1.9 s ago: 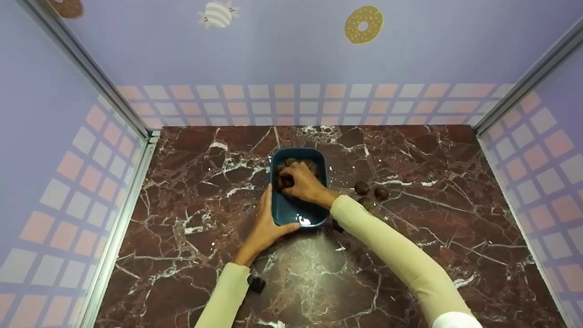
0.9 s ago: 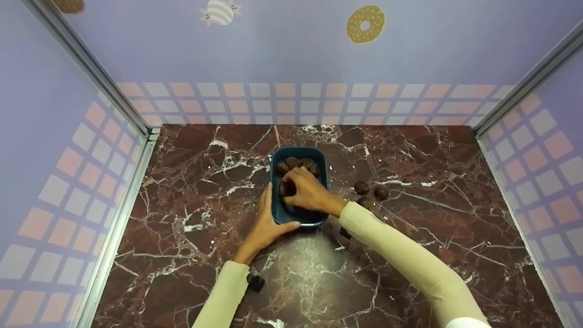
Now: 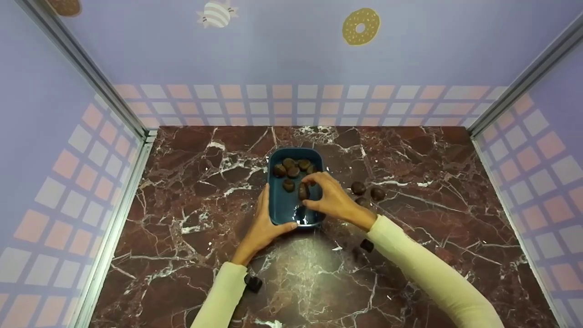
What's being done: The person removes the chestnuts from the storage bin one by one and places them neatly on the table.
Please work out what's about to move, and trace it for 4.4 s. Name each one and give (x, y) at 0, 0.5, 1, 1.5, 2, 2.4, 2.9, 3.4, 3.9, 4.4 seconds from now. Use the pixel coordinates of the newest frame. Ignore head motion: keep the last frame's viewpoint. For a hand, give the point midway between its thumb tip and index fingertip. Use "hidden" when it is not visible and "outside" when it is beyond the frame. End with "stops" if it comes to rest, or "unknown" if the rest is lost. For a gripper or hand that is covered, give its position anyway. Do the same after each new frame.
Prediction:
brown chestnut: (303, 191) (324, 189) (347, 184) (368, 188) (377, 198) (380, 209) (384, 211) (383, 210) (382, 208) (380, 206)
right hand: (300, 188) (321, 186) (344, 180) (364, 186) (376, 196) (379, 205) (380, 208) (380, 207) (378, 204) (377, 203)

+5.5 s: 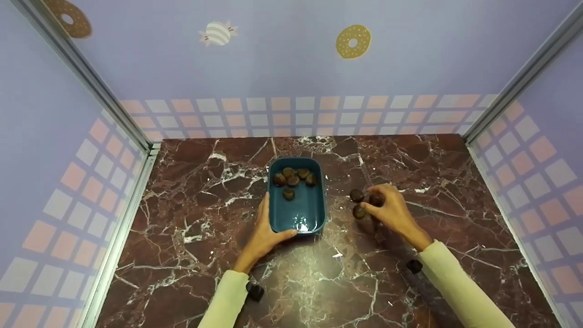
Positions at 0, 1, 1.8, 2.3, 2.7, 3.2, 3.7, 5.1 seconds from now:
brown chestnut: (311, 179) (311, 179) (311, 179) (312, 181) (312, 180) (312, 180) (311, 185) (352, 179)
right hand: (362, 194) (325, 180) (308, 182) (306, 182) (305, 180) (306, 178) (307, 186) (348, 178)

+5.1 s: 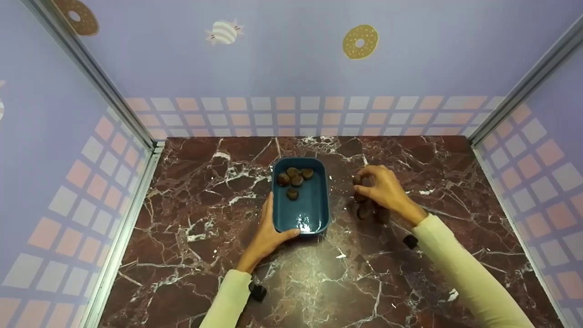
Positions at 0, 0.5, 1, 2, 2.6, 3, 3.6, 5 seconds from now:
brown chestnut: (357, 180) (378, 185) (391, 197) (395, 204) stops
right hand: (353, 179) (373, 182) (386, 194) (390, 202) (393, 199) (393, 197) (394, 191) (340, 181)

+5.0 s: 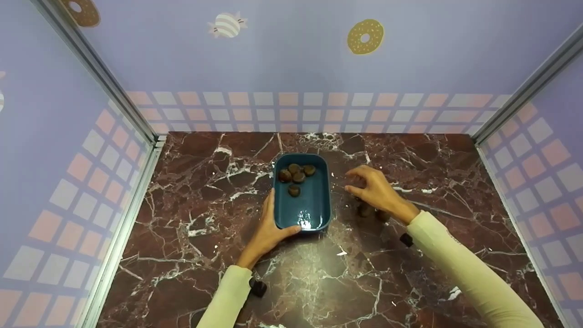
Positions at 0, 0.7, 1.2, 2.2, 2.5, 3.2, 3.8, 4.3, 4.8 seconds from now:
brown chestnut: (299, 177) (299, 177) (299, 177) (299, 177) (297, 176) (298, 178) (310, 178) (326, 184) (340, 193)
right hand: (342, 178) (318, 179) (306, 177) (295, 173) (294, 173) (294, 176) (305, 176) (319, 182) (334, 190)

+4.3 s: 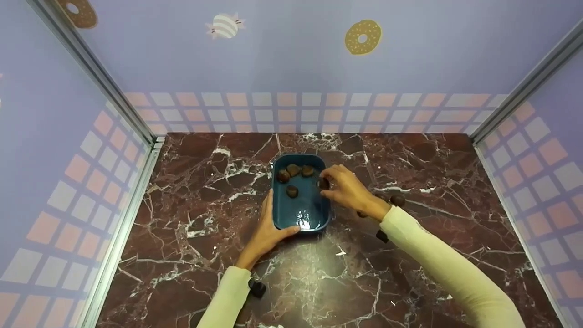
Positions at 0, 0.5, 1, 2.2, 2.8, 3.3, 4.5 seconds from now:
brown chestnut: (324, 184) (339, 192) (363, 195) (399, 214) (400, 215) (399, 214) hidden
right hand: (318, 182) (333, 189) (355, 192) (399, 211) (400, 211) (397, 210) (369, 193)

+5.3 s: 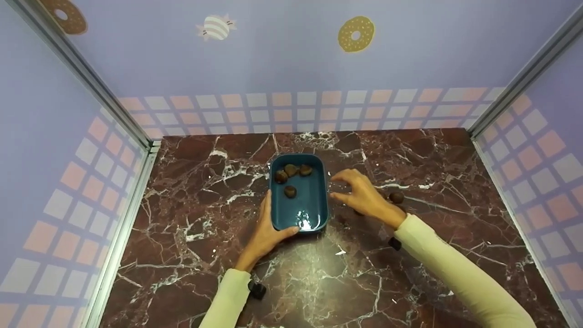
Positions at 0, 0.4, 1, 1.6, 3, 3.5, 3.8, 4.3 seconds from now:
brown chestnut: (290, 191) (290, 191) (290, 191) (291, 191) (305, 187) (329, 186) (351, 184) (374, 186)
right hand: (327, 184) (310, 185) (293, 187) (289, 191) (301, 186) (325, 184) (347, 182) (371, 183)

